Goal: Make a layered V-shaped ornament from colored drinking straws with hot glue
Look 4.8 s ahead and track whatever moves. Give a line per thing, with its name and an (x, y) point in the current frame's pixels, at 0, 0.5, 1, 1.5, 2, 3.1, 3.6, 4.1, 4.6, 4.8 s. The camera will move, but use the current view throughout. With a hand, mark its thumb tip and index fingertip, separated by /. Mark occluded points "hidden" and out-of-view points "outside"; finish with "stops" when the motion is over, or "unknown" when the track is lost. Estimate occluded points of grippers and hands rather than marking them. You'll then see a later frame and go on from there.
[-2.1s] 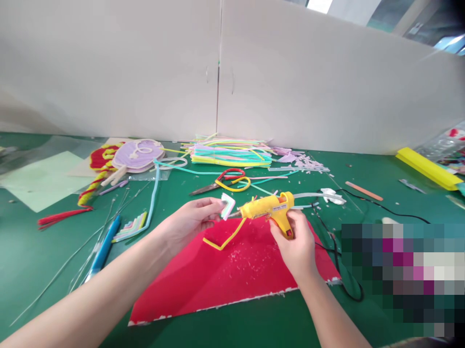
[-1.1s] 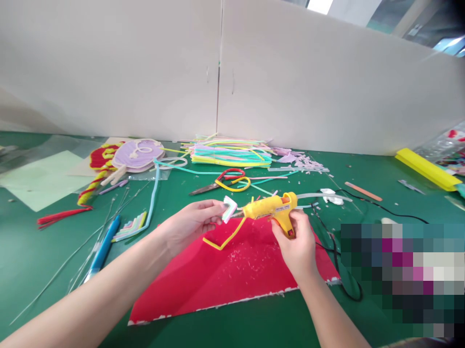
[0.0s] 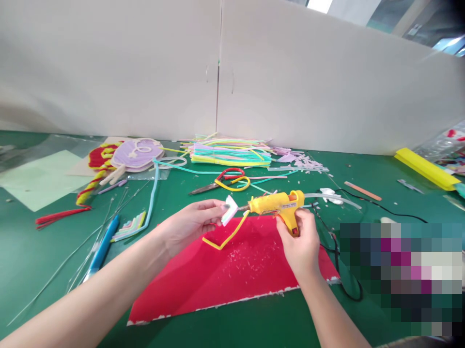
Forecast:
yellow hot glue gun: (281, 205) (282, 204) (282, 204) (281, 205) (292, 201) (282, 208) stops
layered pastel V-shaped piece: (230, 209) (232, 212) (232, 216) (233, 219) (231, 223) (219, 234) (221, 224) (222, 235) (222, 239) (224, 245)
bent yellow straw: (230, 237) (230, 237) (230, 237) (230, 237) (230, 237) (227, 240) (228, 245) (228, 248) (233, 251) (233, 249)
long translucent glue stick: (328, 196) (329, 196) (329, 196) (330, 196) (334, 205) (325, 211) stops
left hand: (229, 209)/(226, 213) (233, 212)/(231, 214) (234, 215)/(232, 216) (235, 217)/(234, 219) (232, 220)/(230, 221) (219, 227)/(221, 229) (222, 216)/(221, 220) (221, 228)/(224, 230) (222, 234)/(225, 236) (224, 238)/(226, 242)
right hand: (279, 220)/(289, 214) (279, 219)/(289, 214) (280, 220)/(289, 214) (280, 220)/(290, 214) (284, 211)/(298, 208) (243, 230)/(240, 234) (243, 233)/(243, 239) (243, 237)/(240, 244) (240, 237)/(241, 241) (239, 238)/(241, 241)

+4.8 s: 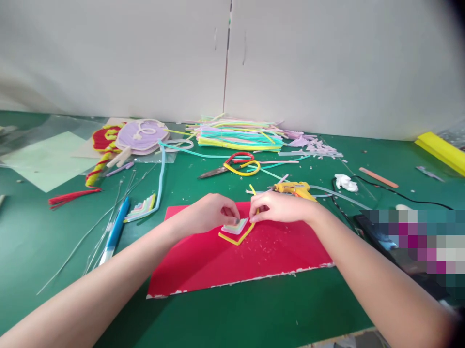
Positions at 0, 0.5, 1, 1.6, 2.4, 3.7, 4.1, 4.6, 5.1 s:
left hand: (236, 221)/(238, 225) (234, 225)/(237, 230) (232, 227)/(238, 233) (238, 234)/(244, 234) (226, 236)/(237, 231) (224, 236)/(236, 234) (215, 231)/(225, 229) stops
right hand: (251, 221)/(252, 223) (251, 221)/(253, 222) (253, 221)/(253, 222) (251, 217)/(251, 219) (249, 229)/(243, 229) (247, 230)/(245, 231) stops

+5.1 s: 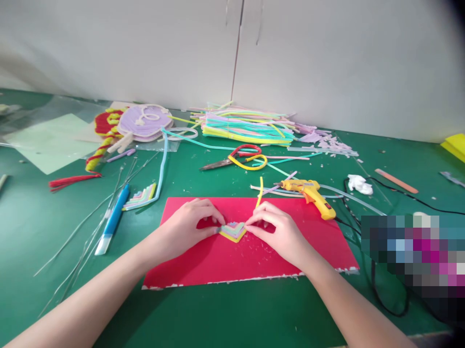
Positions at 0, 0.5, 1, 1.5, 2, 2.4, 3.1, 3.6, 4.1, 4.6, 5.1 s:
layered pastel V-shaped piece: (234, 230) (234, 229) (231, 230) (225, 229) stops
bent yellow straw: (245, 230) (247, 225) (253, 211) (255, 209) stops
right hand: (250, 226)/(249, 227) (254, 225)/(255, 217) (247, 238)/(237, 232) (238, 247)/(226, 236) stops

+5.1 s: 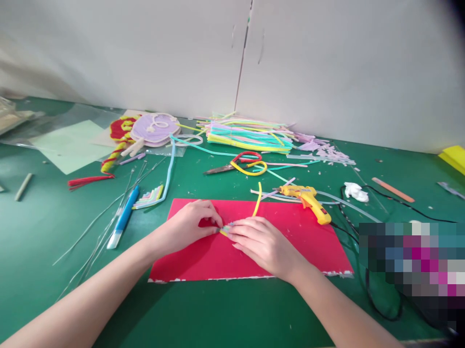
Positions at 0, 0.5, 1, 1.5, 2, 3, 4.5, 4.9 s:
layered pastel V-shaped piece: (225, 230) (225, 230) (225, 229) (225, 229) (225, 229) (230, 230) (243, 228) (243, 228)
bent yellow straw: (256, 210) (257, 209) (257, 210) (257, 210) (256, 210) (257, 208) (251, 223) (251, 223)
left hand: (216, 227)/(221, 229) (218, 225)/(220, 228) (217, 224)/(220, 224) (219, 223)/(221, 223) (220, 224)/(221, 223) (220, 224)/(221, 224) (232, 236)/(240, 235) (233, 237)/(239, 236)
right hand: (237, 246)/(226, 237) (237, 245)/(226, 238) (238, 245)/(226, 238) (237, 244)/(226, 238) (237, 245)/(226, 238) (245, 243)/(233, 242) (255, 223)/(251, 222) (253, 222)/(249, 221)

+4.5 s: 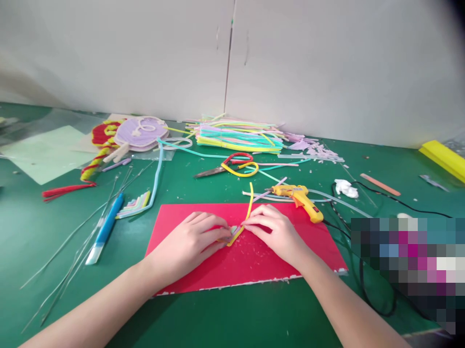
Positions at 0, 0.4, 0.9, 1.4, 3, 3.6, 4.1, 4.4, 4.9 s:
yellow hot glue gun: (298, 195) (298, 195) (298, 195) (294, 190) (287, 186) (276, 189) (265, 204) (269, 207) (267, 212)
long translucent glue stick: (340, 202) (340, 202) (340, 202) (344, 199) (327, 184) (316, 179) (289, 171) (312, 175) (305, 178)
left hand: (224, 242)/(231, 240) (224, 242)/(231, 241) (224, 242)/(232, 241) (222, 241)/(231, 241) (222, 239)/(224, 229) (222, 235)/(222, 236) (220, 230)/(222, 231) (221, 231)/(223, 231) (223, 230)/(224, 233)
right hand: (248, 226)/(243, 225) (246, 225)/(241, 224) (245, 224)/(243, 226) (279, 200)/(276, 197) (283, 196)/(289, 191) (272, 205)/(284, 192) (268, 219)/(273, 203) (273, 221)/(280, 208) (271, 224)/(277, 212)

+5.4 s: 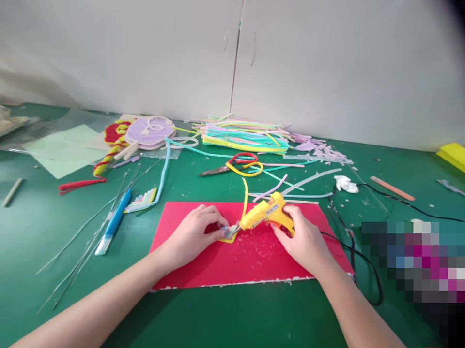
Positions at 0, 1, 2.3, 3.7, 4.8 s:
yellow hot glue gun: (270, 212) (269, 212) (279, 203) (251, 211) (256, 209)
layered pastel V-shaped piece: (229, 233) (229, 233) (229, 231) (184, 227) (184, 227)
long translucent glue stick: (310, 179) (311, 178) (324, 181) (417, 242) (416, 236)
left hand: (227, 230)/(228, 232) (225, 229)/(226, 233) (226, 230)/(228, 227) (257, 231)/(269, 256) (265, 232)/(276, 259)
right hand: (275, 224)/(280, 212) (277, 225)/(280, 214) (278, 219)/(290, 207) (346, 219)/(326, 218) (345, 218)/(331, 216)

